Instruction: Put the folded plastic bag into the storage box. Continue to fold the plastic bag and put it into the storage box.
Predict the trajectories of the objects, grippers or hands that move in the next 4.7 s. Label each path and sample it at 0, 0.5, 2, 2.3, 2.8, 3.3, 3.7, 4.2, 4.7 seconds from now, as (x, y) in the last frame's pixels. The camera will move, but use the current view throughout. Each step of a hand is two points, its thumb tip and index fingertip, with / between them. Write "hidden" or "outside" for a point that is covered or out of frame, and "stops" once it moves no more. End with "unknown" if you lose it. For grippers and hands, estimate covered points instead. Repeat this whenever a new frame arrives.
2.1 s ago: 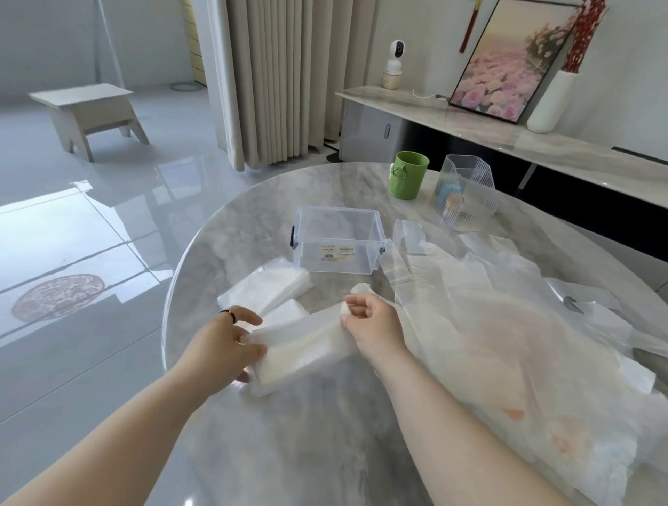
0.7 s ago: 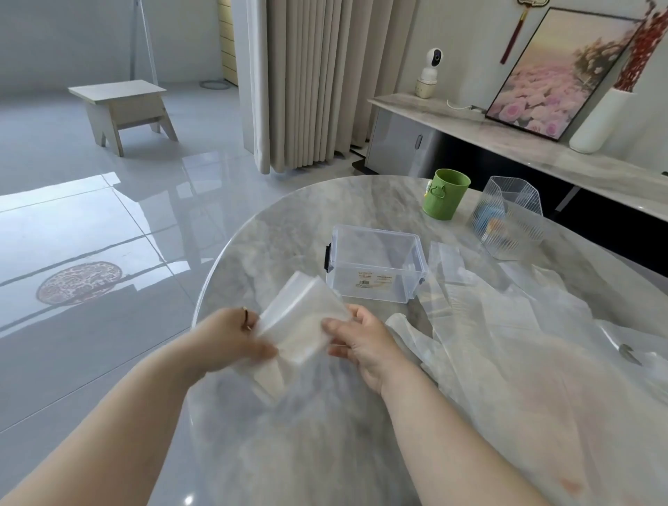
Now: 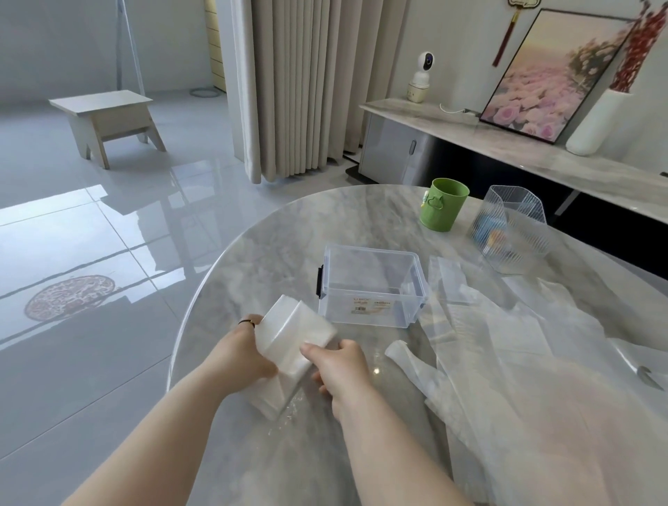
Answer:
stack of folded plastic bags: (285, 353) (288, 355) (376, 239) (339, 227) (351, 267) (359, 278) stops
translucent plastic bag: (553, 407) (553, 407) (553, 407) (553, 407) (553, 407) (553, 407) (553, 407) (547, 408) (538, 444)
left hand: (274, 365)/(264, 323) (287, 374)/(292, 347) (322, 260)/(320, 243) (370, 221)/(321, 208) (350, 232)/(317, 198) (346, 231)/(330, 211) (399, 340)/(409, 335) (441, 432)/(448, 422) outside
right hand: (298, 341)/(317, 340) (273, 349)/(274, 332) (373, 249)/(371, 242) (342, 246)/(340, 250) (380, 265)/(366, 250) (407, 261)/(386, 254) (535, 420)/(518, 385) outside outside

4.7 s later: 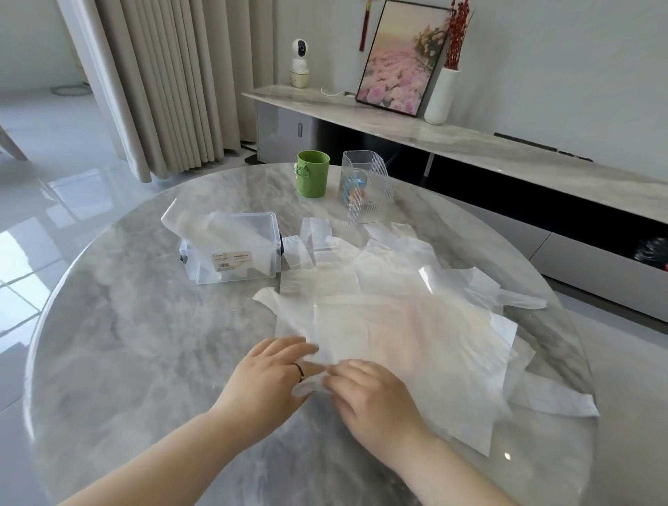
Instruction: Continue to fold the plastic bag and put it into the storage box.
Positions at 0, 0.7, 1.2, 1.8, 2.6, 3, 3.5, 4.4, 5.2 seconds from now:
translucent plastic bag: (381, 339) (314, 437) (314, 425) (338, 418) (337, 437) (323, 422) (320, 428) (337, 429) (343, 398)
left hand: (329, 372)/(324, 395) (237, 478)/(204, 497) (212, 379)/(187, 408) (295, 385)/(287, 375) (294, 456)/(314, 366) (285, 480)/(297, 371) (277, 464)/(290, 362) (308, 447)/(299, 444) (265, 406)/(278, 399)
right hand: (328, 399)/(318, 403) (403, 494)/outside (410, 415)/(407, 425) (427, 412)/(413, 416) (364, 428)/(364, 374) (307, 457)/(315, 471) (333, 432)/(333, 425) (365, 496)/(371, 458) (420, 441)/(408, 445)

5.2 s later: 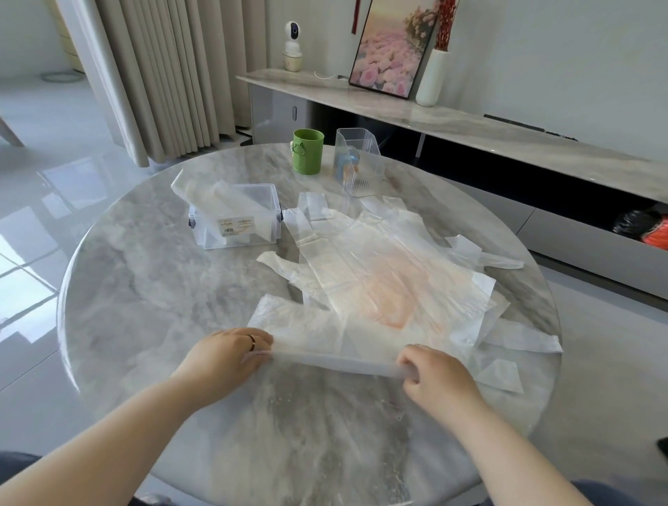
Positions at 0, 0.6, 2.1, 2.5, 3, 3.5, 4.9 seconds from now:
translucent plastic bag: (339, 344) (336, 354) (347, 357) (323, 372) (300, 362) (300, 349) (311, 368)
left hand: (271, 341)/(282, 338) (252, 326)/(248, 339) (312, 354)/(317, 347) (290, 348)/(308, 328) (268, 358)/(276, 329) (286, 361)/(308, 341) (280, 453)/(311, 428)
right hand: (405, 368)/(395, 370) (417, 349)/(424, 358) (382, 362)/(391, 327) (328, 346)/(325, 330) (296, 346)/(308, 346) (325, 315)/(331, 310) (314, 435)/(300, 436)

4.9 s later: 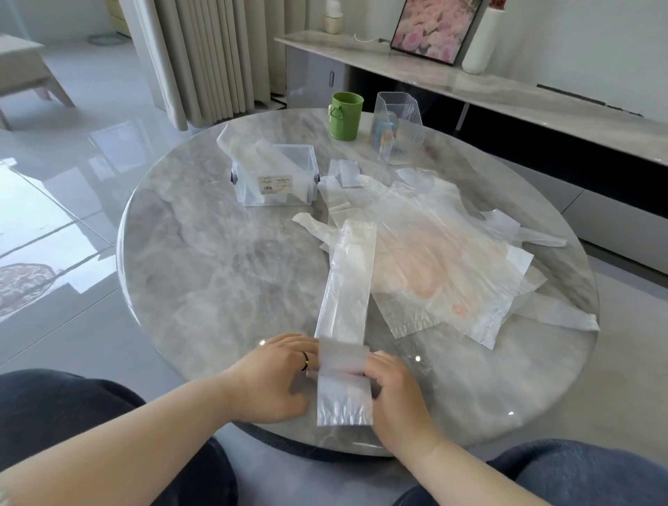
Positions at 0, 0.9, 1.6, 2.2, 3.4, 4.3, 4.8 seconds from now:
translucent plastic bag: (344, 318) (356, 294) (349, 279) (349, 280) (355, 311) (346, 313) (336, 317)
left hand: (313, 387)/(341, 373) (331, 370)/(349, 373) (339, 357)/(357, 350) (348, 321)/(351, 344) (355, 328)/(376, 286) (342, 290)/(341, 255) (326, 306)/(338, 300)
right hand: (345, 375)/(331, 377) (353, 315)/(374, 334) (359, 338)/(349, 353) (373, 344)/(343, 305) (354, 330)/(360, 349) (356, 303)/(361, 312) (350, 291)/(358, 288)

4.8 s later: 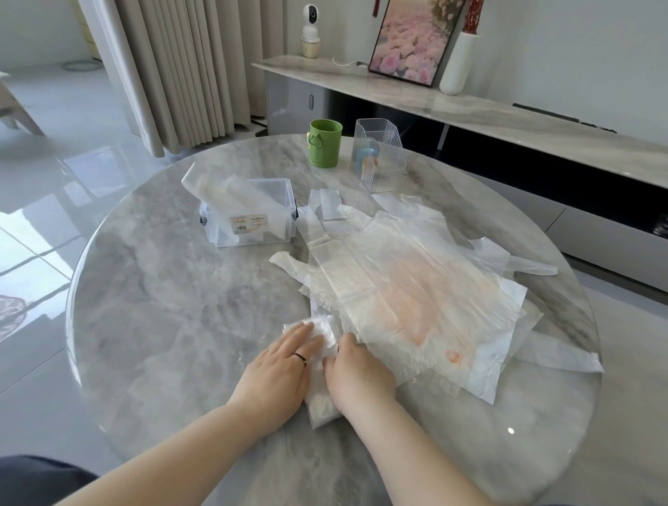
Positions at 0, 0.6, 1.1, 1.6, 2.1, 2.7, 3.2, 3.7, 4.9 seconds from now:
translucent plastic bag: (319, 373) (327, 368) (334, 389) (330, 382) (281, 218) (241, 170) (248, 193) (242, 197) (263, 198)
translucent plastic bag: (412, 287) (412, 287) (412, 287) (412, 287) (412, 287) (412, 287) (412, 287) (412, 287) (399, 287)
left hand: (307, 364)/(321, 352) (314, 335)/(320, 310) (311, 360)/(309, 335) (306, 355)/(298, 346) (256, 211)/(245, 198) (218, 158)/(211, 134) (241, 166)/(225, 139) (213, 159)/(192, 151) (297, 285)/(306, 282)
right hand: (333, 343)/(343, 336) (323, 420)/(333, 391) (350, 382)/(361, 351) (346, 372)/(360, 363) (325, 270)/(324, 242) (280, 181)/(261, 168) (258, 197)/(262, 197) (264, 196)/(252, 198) (385, 391)/(387, 368)

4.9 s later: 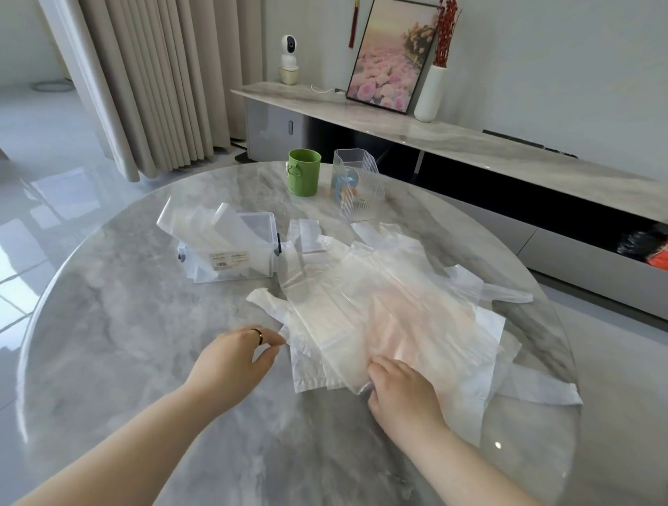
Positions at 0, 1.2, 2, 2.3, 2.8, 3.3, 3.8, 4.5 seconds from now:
translucent plastic bag: (381, 318) (354, 358) (306, 419) (307, 381) (315, 379) (316, 369) (313, 368) (313, 400)
left hand: (275, 331)/(285, 325) (285, 434)/(292, 424) (214, 465)/(207, 463) (218, 372)/(211, 366) (255, 323)/(232, 357) (247, 345)/(235, 371) (226, 338)/(230, 347) (223, 355)/(217, 368)
right hand: (370, 438)/(370, 414) (377, 462)/(373, 422) (421, 471)/(428, 488) (398, 396)/(400, 414) (391, 375)/(394, 394) (397, 368)/(393, 380) (397, 395)/(395, 401) (413, 387)/(419, 402)

